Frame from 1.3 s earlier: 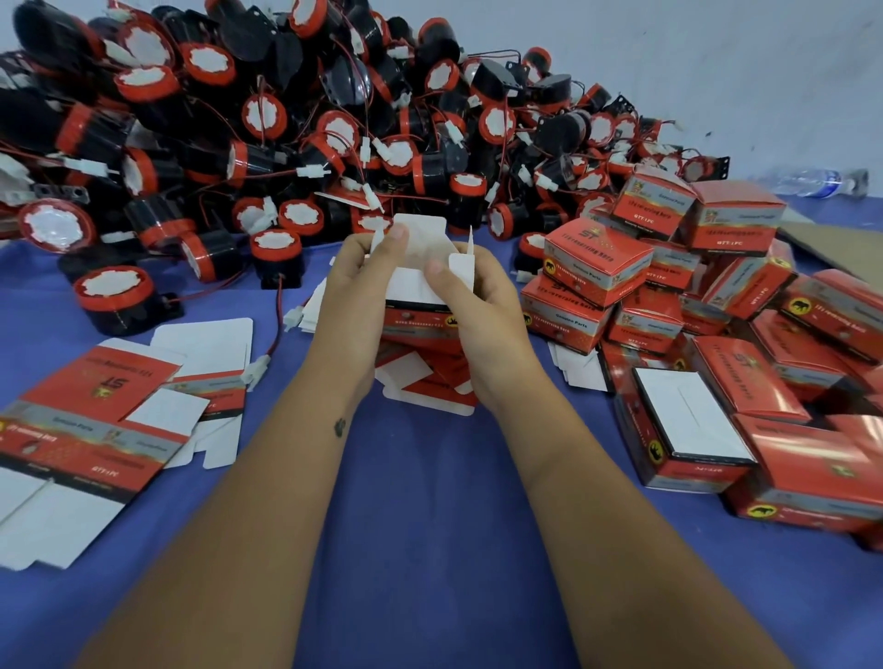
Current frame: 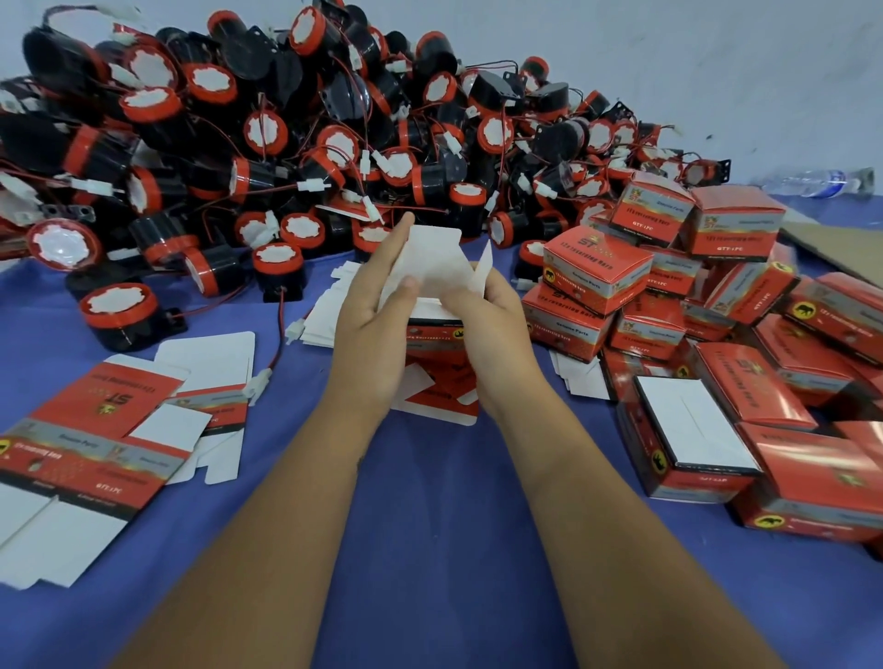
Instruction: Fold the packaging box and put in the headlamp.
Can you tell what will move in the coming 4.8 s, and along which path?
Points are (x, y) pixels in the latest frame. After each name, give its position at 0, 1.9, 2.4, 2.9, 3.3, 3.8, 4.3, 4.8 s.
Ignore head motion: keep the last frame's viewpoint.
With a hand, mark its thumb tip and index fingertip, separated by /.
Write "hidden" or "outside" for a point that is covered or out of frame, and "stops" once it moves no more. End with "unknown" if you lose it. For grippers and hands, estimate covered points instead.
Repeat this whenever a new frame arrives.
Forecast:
red cardboard packaging box: (433, 303) (414, 252) (301, 240) (183, 227) (394, 274) (396, 291) (398, 286) (390, 286)
black and red wired headlamp: (279, 269) (279, 269) (268, 254) (289, 201) (441, 183) (395, 287) (388, 286) (379, 284)
left hand: (413, 266)/(415, 208) (417, 269)/(403, 245) unknown
right hand: (444, 298)/(434, 274) (460, 254)/(471, 205) (276, 295)/(294, 313) (353, 233)/(338, 232) (488, 244)/(477, 236) (446, 313)/(441, 302) (399, 294)/(404, 283) (410, 288)/(414, 305)

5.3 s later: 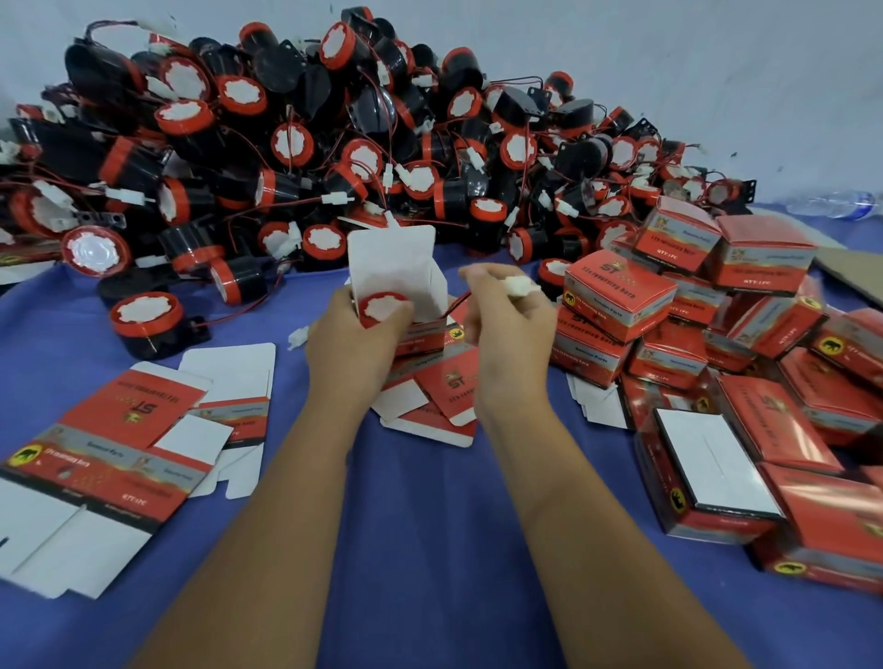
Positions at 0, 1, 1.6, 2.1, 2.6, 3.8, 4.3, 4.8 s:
red cardboard packaging box: (406, 314) (441, 327) (436, 331) (434, 330) (433, 326) (434, 322) (573, 222) (751, 346)
black and red wired headlamp: (385, 309) (423, 319) (423, 318) hidden hidden hidden hidden hidden
left hand: (403, 299)/(379, 287) (410, 300)/(407, 291) (383, 300)/(401, 278) (395, 319)/(419, 310) (413, 339)/(425, 300) (422, 324)/(420, 306) (396, 308)/(421, 298) (474, 384)/(431, 294)
right hand: (473, 273)/(460, 273) (466, 313)/(475, 272) (453, 304)/(444, 318) (476, 333)/(451, 309) (434, 338)/(452, 307) (442, 342)/(458, 328) (555, 243)/(611, 214) (607, 289)/(640, 211)

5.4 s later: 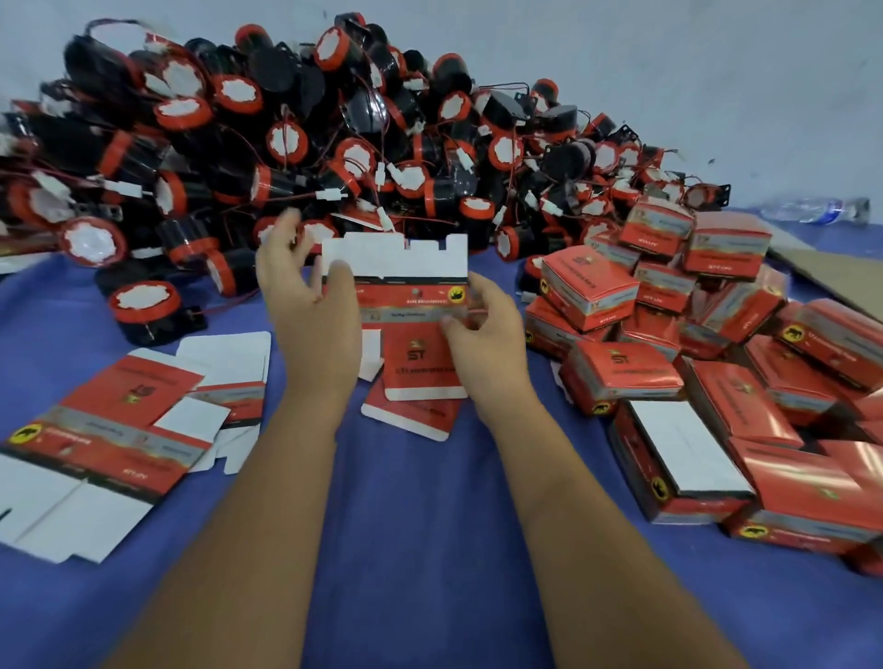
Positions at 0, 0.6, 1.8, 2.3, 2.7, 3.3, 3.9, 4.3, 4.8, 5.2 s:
red cardboard packaging box: (407, 303) (408, 271) (414, 289) (446, 322) (449, 319) (431, 320) (438, 312) (439, 319) (443, 310) (450, 275)
left hand: (329, 263)/(299, 213) (358, 234)/(358, 250) (388, 248)/(402, 221) (397, 252)/(448, 236) (448, 269)/(429, 240) (417, 292)/(415, 281) (423, 292)/(425, 251) (425, 305)/(417, 259) (422, 274)/(421, 255) (458, 335)/(430, 268)
right hand: (444, 315)/(455, 275) (442, 286)/(443, 263) (418, 299)/(433, 248) (440, 289)/(452, 280) (456, 289)/(454, 283) (441, 308)/(436, 282) (444, 301)/(457, 263) (449, 301)/(453, 284) (468, 286)/(464, 259) (463, 280)/(523, 243)

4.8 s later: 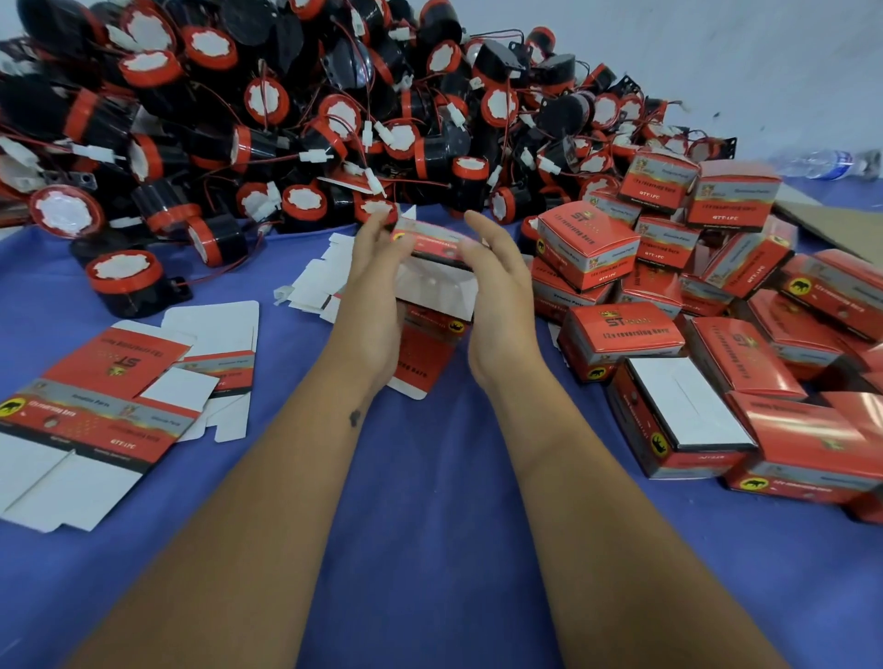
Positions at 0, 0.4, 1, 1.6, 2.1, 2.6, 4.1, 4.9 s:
red cardboard packaging box: (435, 269) (440, 230) (472, 258) (471, 264) (479, 269) (454, 251) (462, 246) (456, 255)
left hand: (412, 233)/(411, 214) (451, 297)/(421, 226) (471, 306)/(454, 221) (458, 309)/(451, 235) (464, 314)/(460, 230) (452, 311)/(434, 223) (416, 240)/(428, 228) (421, 236)/(448, 242)
right hand: (461, 245)/(456, 217) (455, 238)/(518, 198) (449, 264)/(483, 227) (450, 257)/(482, 233) (451, 265)/(469, 246) (443, 267)/(457, 239) (456, 256)/(478, 224) (421, 278)/(462, 249)

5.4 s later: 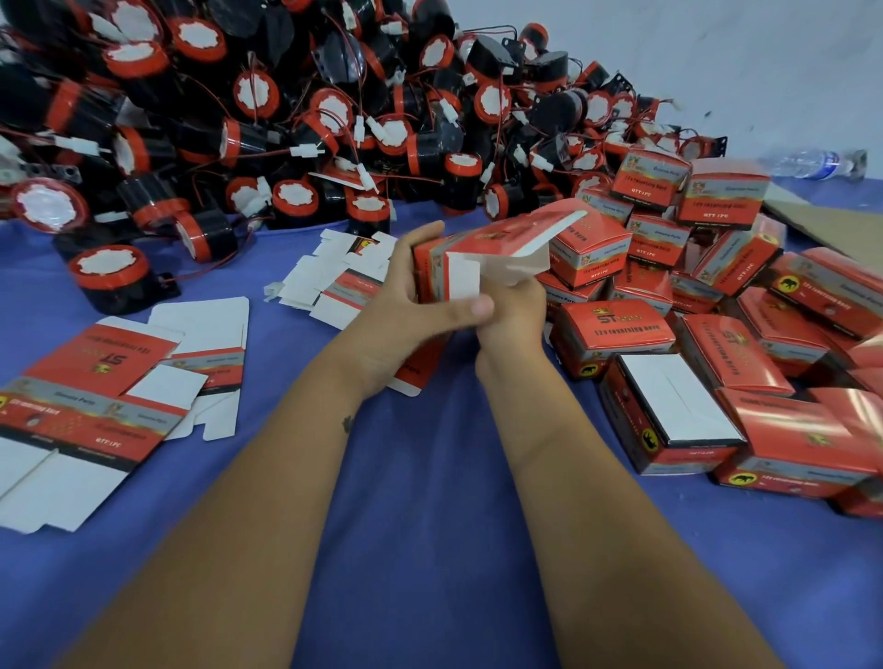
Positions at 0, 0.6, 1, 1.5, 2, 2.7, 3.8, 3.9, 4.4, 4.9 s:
red cardboard packaging box: (480, 262) (353, 208) (248, 211) (247, 210) (260, 175) (344, 206) (398, 255) (395, 248) (404, 260) (406, 270)
black and red wired headlamp: (313, 137) (313, 137) (313, 137) (309, 161) (382, 267) (404, 272) (380, 253) (375, 255) (385, 262) (387, 271)
left hand: (490, 305)/(450, 226) (395, 245)/(338, 229) (301, 225)/(255, 233) (304, 223)/(263, 230) (320, 208)/(264, 189) (382, 229)/(345, 220) (392, 290)/(362, 243) (388, 287)/(363, 241) (389, 258)/(386, 247) (384, 263)/(384, 279)
right hand: (462, 265)/(462, 260) (441, 240)/(459, 227) (357, 162)/(361, 132) (345, 148)/(344, 156) (412, 281)/(418, 288) (374, 278)/(427, 259) (395, 289)/(388, 254) (389, 293)/(380, 259) (477, 227)/(445, 212) (429, 228)/(403, 215)

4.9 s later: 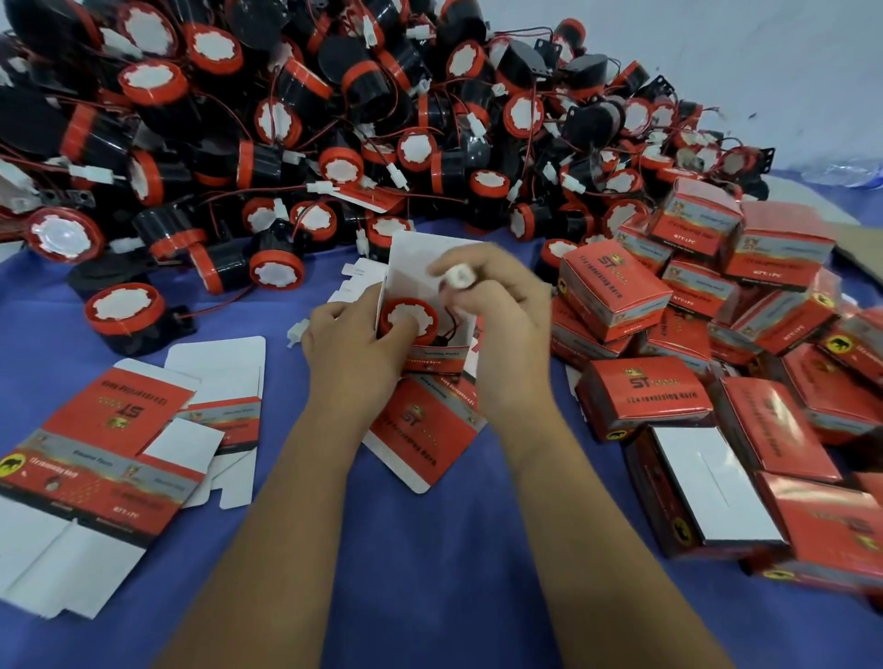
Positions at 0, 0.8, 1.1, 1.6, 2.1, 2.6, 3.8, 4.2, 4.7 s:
left hand: (406, 310)/(404, 326) (402, 312)/(399, 325) (406, 295)/(405, 316) (427, 298)/(402, 300) (386, 289)/(412, 284) (379, 306)/(400, 292) (402, 312)/(407, 283) (404, 306)/(417, 289) (403, 324)/(421, 296)
right hand: (456, 290)/(429, 281) (433, 317)/(442, 333) (448, 322)/(443, 330) (484, 291)/(462, 282) (443, 311)/(478, 265) (443, 313)/(444, 303) (442, 315)/(446, 286) (445, 310)/(445, 285) (444, 319)/(446, 309)

